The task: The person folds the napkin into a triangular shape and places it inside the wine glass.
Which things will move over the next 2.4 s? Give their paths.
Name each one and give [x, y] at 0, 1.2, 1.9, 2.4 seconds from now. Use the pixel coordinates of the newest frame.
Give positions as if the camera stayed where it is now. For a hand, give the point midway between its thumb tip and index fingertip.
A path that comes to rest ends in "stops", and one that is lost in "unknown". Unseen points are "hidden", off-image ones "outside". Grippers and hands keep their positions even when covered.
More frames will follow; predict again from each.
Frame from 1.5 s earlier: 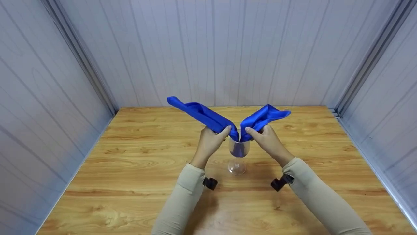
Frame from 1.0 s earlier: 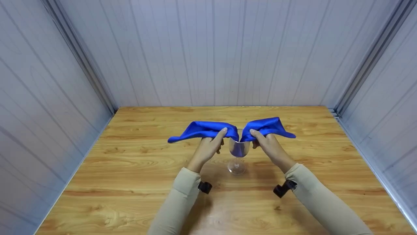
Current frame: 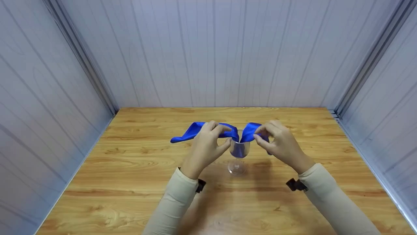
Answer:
left hand: [229, 135] [234, 142] [228, 142] unknown

